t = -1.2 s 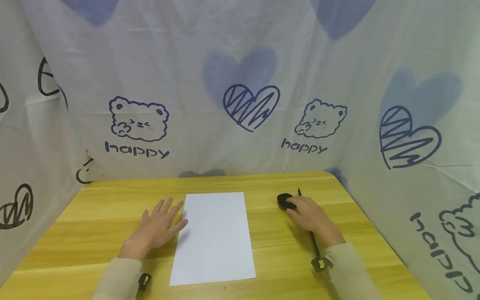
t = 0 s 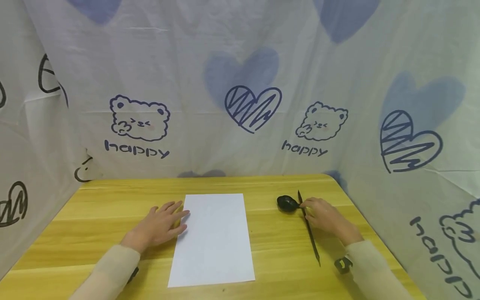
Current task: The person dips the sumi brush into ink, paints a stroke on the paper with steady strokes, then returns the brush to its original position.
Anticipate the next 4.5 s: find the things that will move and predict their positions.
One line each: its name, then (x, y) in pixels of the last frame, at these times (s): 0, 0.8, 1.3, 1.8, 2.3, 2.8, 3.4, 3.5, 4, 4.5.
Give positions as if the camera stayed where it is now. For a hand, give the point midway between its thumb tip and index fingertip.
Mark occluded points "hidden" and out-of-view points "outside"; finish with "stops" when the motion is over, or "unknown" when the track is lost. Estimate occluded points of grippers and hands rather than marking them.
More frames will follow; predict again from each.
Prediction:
black sumi brush: (309, 228) (309, 228) (309, 228) (308, 227) (306, 226) (306, 224) (304, 203) (306, 198) (311, 180) (312, 174)
right hand: (298, 208) (299, 208) (300, 213) (300, 214) (297, 214) (298, 214) (299, 198) (300, 193) (302, 183) (301, 177)

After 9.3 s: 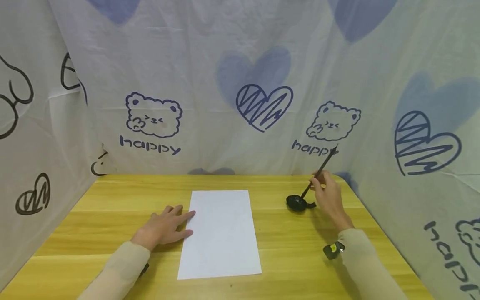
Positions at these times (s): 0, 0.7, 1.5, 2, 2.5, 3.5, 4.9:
black sumi brush: (319, 172) (293, 174) (265, 178) (258, 178) (246, 180) (226, 183) (219, 189)
right hand: (307, 176) (283, 176) (257, 180) (250, 180) (238, 182) (220, 186) (214, 192)

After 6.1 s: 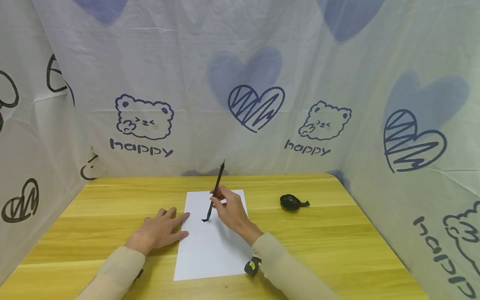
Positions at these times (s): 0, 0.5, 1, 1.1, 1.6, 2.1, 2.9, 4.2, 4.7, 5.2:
black sumi brush: (216, 191) (217, 190) (220, 190) (221, 190) (224, 189) (228, 188) (234, 188) stops
right hand: (211, 194) (212, 194) (215, 193) (215, 192) (219, 192) (223, 191) (228, 190) stops

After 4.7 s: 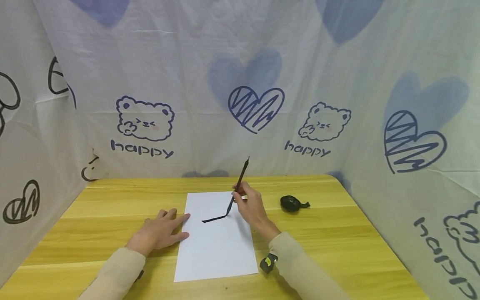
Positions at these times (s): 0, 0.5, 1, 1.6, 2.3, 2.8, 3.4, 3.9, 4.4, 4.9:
black sumi brush: (238, 187) (237, 188) (238, 188) (238, 188) (236, 188) (235, 188) (234, 188) (228, 188) (224, 187) (241, 178)
right hand: (231, 189) (231, 190) (231, 190) (231, 190) (230, 189) (229, 189) (227, 189) (222, 190) (219, 190) (233, 181)

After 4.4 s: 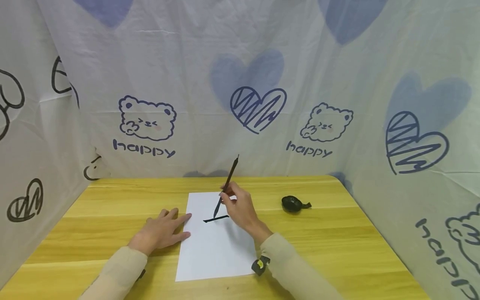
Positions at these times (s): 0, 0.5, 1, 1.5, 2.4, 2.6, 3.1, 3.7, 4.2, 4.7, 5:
black sumi brush: (226, 187) (243, 178) (272, 171) (282, 172) (308, 171) (311, 173) (312, 189) (308, 216) (309, 223) (311, 229) (312, 231)
right hand: (220, 189) (235, 181) (262, 173) (271, 175) (297, 173) (300, 176) (302, 191) (301, 209) (301, 216) (302, 221) (303, 221)

